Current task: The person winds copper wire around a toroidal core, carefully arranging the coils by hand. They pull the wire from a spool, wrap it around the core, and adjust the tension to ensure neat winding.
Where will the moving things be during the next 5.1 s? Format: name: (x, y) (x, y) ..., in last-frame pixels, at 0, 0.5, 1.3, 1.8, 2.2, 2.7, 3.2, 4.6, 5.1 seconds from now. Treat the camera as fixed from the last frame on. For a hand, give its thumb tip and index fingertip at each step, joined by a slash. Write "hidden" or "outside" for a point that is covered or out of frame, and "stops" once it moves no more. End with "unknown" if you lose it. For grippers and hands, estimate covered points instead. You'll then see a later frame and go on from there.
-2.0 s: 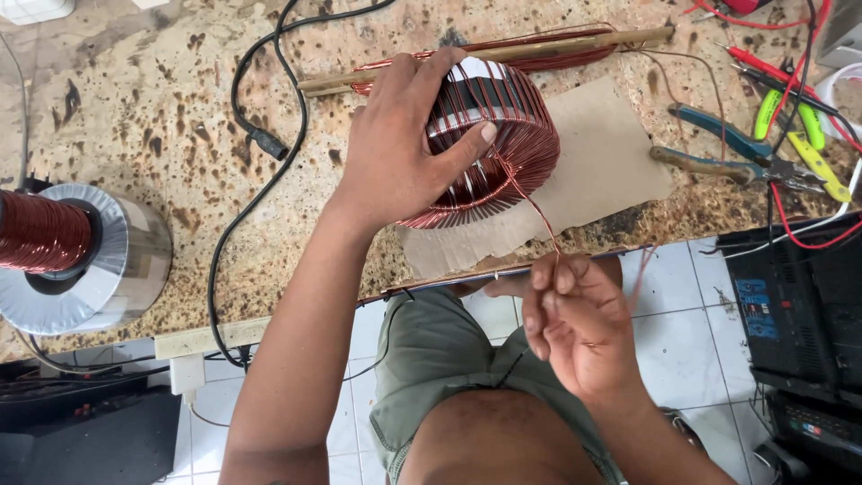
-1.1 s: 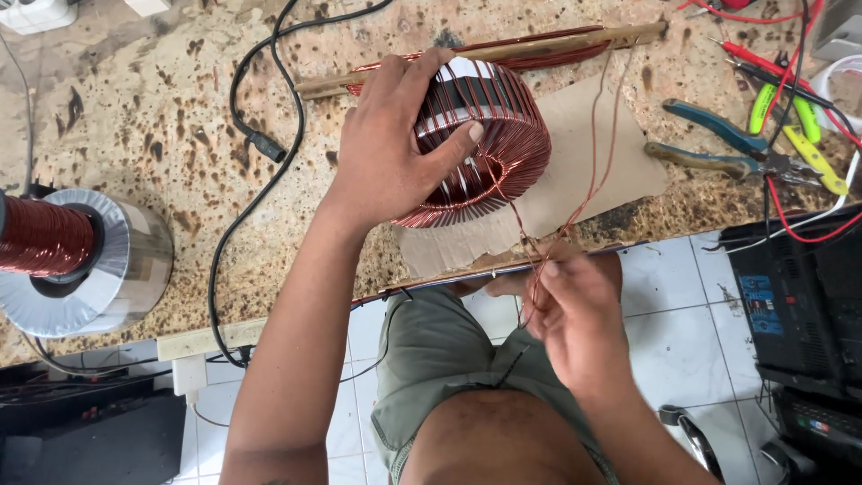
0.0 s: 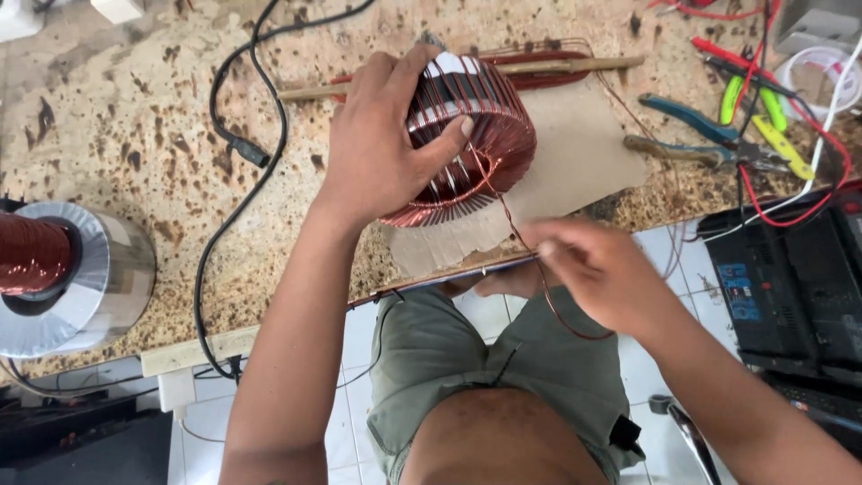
loose length of copper wire: (539, 269) (558, 225) (517, 253) (526, 245) (505, 230) (494, 209) (477, 210) (448, 185) (448, 186)
left hand: (465, 121)/(434, 52) (468, 117)/(438, 47) (472, 121)/(443, 51) (478, 124)/(445, 50) (478, 123)/(452, 51) (470, 127)/(443, 53) (456, 121)/(435, 52) (427, 147)/(399, 74) (431, 152)/(405, 68)
right hand: (548, 254)/(524, 245) (555, 266)/(579, 254) (537, 274)/(530, 258) (539, 276)/(537, 296) (507, 238)/(506, 229) (498, 199)/(484, 183) (486, 196)/(469, 182) (452, 191)/(435, 176) (454, 200)/(435, 181)

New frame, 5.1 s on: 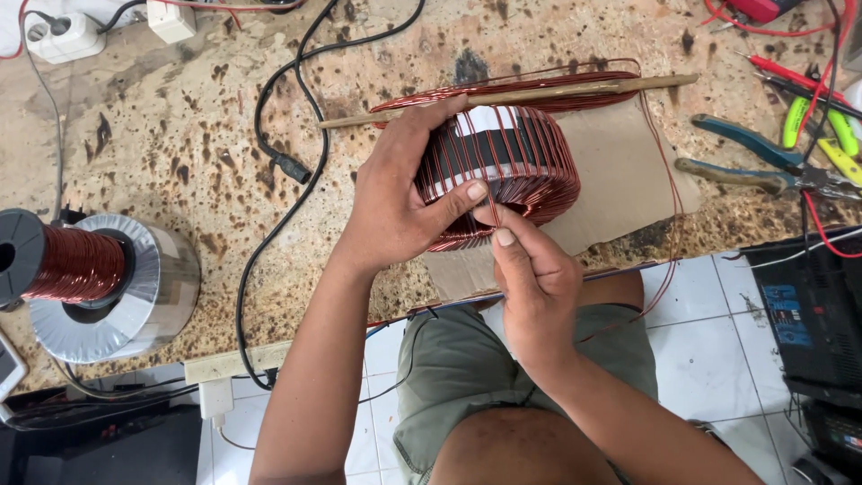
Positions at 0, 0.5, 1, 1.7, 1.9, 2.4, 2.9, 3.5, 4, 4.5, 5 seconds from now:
copper-wound toroidal core: (498, 174) (499, 174) (478, 179) (487, 175) (487, 177) (479, 176) (489, 177) (474, 182) (489, 174) (492, 172) (504, 167)
loose length of copper wire: (497, 218) (493, 214) (495, 256) (503, 265) (504, 266) (497, 270) (492, 211) (499, 164) (497, 210) (497, 204) (508, 199)
left hand: (484, 186)/(459, 102) (487, 183)/(463, 104) (488, 187)/(456, 110) (487, 182)/(454, 103) (488, 182)/(455, 103) (483, 179)/(451, 104) (482, 177)/(456, 104) (480, 175)/(458, 102) (476, 174)/(459, 102) (470, 172)/(476, 137) (488, 182)/(493, 109)
right hand: (504, 234)/(482, 212) (500, 230)/(485, 200) (494, 116)/(482, 92) (483, 95)/(479, 99) (487, 98)/(488, 104) (530, 120)/(521, 136) (497, 220)/(487, 200) (515, 178)/(494, 159) (503, 223)/(485, 209) (500, 218)/(500, 206) (513, 213)/(510, 198)

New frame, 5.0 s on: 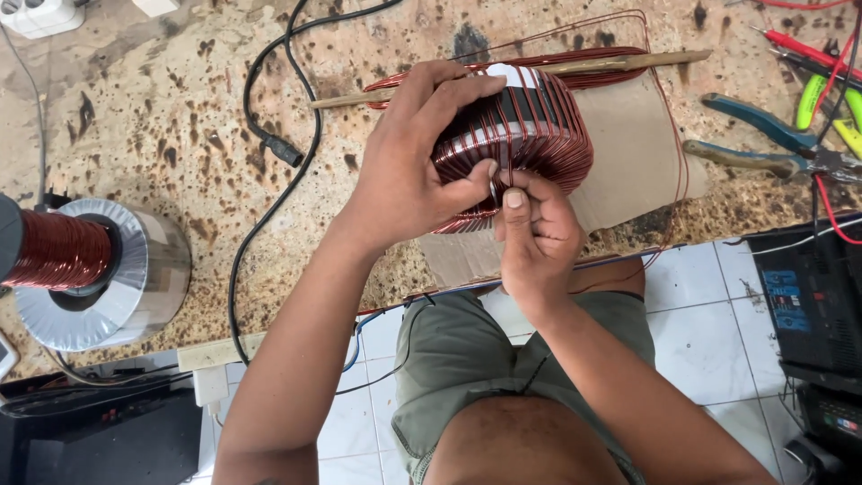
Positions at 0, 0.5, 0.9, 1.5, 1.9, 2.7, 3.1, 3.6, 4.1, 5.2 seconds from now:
copper-wound toroidal core: (506, 147) (514, 146) (524, 147) (526, 146) (529, 147) (507, 157) (494, 152) (473, 129) (472, 127) (482, 163)
wooden shuttle stick loaded with copper wire: (519, 73) (519, 73) (519, 73) (519, 73) (519, 73) (519, 73) (533, 74) (585, 177) (649, 302) outside
loose length of copper wire: (510, 182) (511, 177) (515, 180) (513, 196) (512, 181) (522, 250) (514, 270) (522, 266) (511, 288) (500, 264)
left hand: (489, 163)/(495, 83) (494, 146)/(490, 107) (500, 139)/(510, 117) (518, 135)/(521, 110) (520, 140)/(525, 107) (495, 196)/(468, 86) (499, 186)/(467, 66) (487, 117)/(442, 12) (483, 110)/(435, 17) (472, 215)/(436, 101)
right hand: (515, 196)/(512, 181) (517, 191)/(505, 176) (522, 197)/(509, 176) (522, 216)/(500, 200) (519, 191)/(492, 196) (576, 69)/(578, 2) (555, 103)/(565, 58) outside/(856, 237) (705, 429)/(684, 450) (496, 1)/(501, 1)

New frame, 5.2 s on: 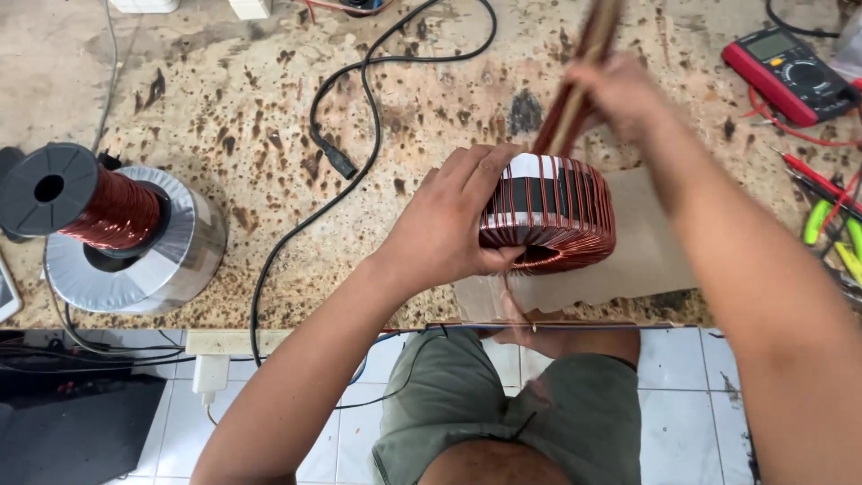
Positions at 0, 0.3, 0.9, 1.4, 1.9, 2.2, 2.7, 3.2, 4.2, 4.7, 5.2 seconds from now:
copper-wound toroidal core: (541, 212) (533, 207) (540, 206) (553, 205) (557, 209) (555, 208) (558, 208) (559, 198) (558, 202) (557, 201) (563, 195)
wooden shuttle stick loaded with copper wire: (579, 78) (664, 26) (577, 30) stops
loose length of copper wire: (519, 307) (613, 118) (580, 115) (581, 115) (566, 110) (581, 95) (554, 105) (541, 120) (533, 121) (521, 112) (524, 125)
left hand: (519, 255)/(514, 151) (511, 249)/(500, 148) (520, 250)/(507, 145) (531, 241)/(535, 138) (536, 243)/(542, 139) (532, 246)/(537, 137) (547, 238)/(543, 137) (537, 213)/(540, 135) (543, 207)/(546, 130) (538, 212)/(542, 130) (534, 214)/(542, 134)
right hand: (565, 78)/(567, 79) outside/(672, 15) (611, 84)/(588, 95) (636, 119)/(589, 159) (579, 59)/(559, 87) (573, 132)/(571, 134) (551, 42)/(542, 40) (527, 38)/(513, 30) (524, 32)/(512, 37) (505, 42)/(493, 35) (516, 53)/(495, 52)

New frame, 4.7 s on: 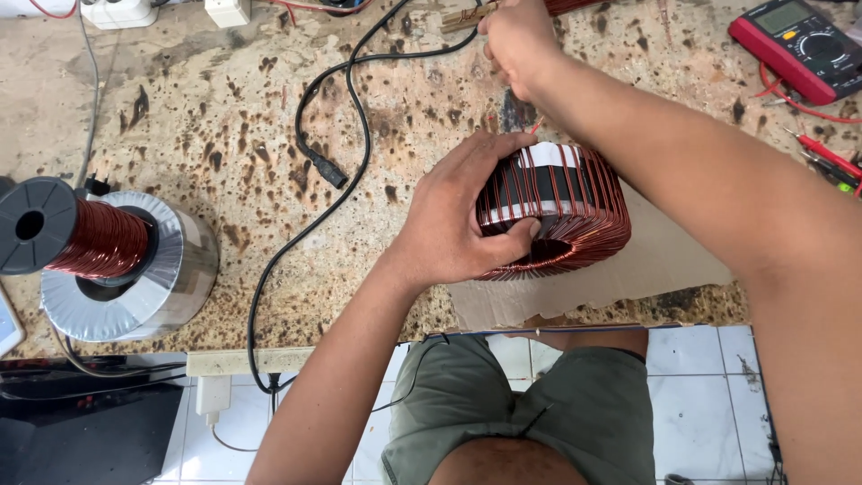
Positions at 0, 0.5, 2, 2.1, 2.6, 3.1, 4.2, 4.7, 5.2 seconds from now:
copper-wound toroidal core: (552, 212) (558, 205) (550, 221) (552, 227) (574, 284) (574, 279) (572, 279) (691, 309) (774, 330)
loose length of copper wire: (515, 108) (519, 120) hidden (601, 63) (617, 123) (608, 113) (634, 146) (641, 110) (649, 68)
left hand: (533, 224)/(533, 136) (528, 226)/(533, 140) (546, 237)/(542, 138) (547, 246)/(541, 146) (561, 328)/(546, 189) (563, 327)/(542, 183) (554, 324)/(552, 189) unknown
right hand: (493, 34)/(480, 27) (506, 44)/(484, 45) unknown

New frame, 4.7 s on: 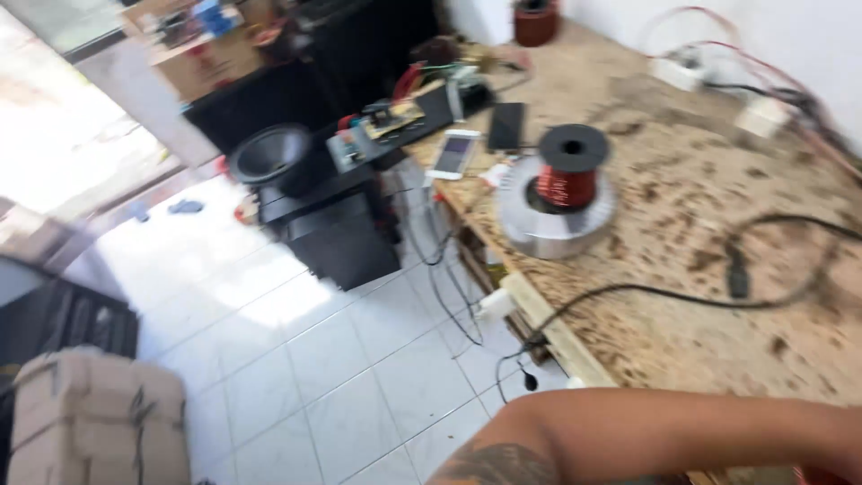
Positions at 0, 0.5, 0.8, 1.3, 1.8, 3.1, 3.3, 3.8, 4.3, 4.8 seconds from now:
copper-wound toroidal core: (754, 384) (827, 431) (642, 292) (628, 285) (628, 285) (636, 283) (632, 282) (629, 270) (632, 265) (667, 305)
loose length of copper wire: (748, 204) (761, 176) (770, 158) (745, 151) (737, 154) (742, 303) (729, 327) (695, 335) (723, 324) (779, 394)

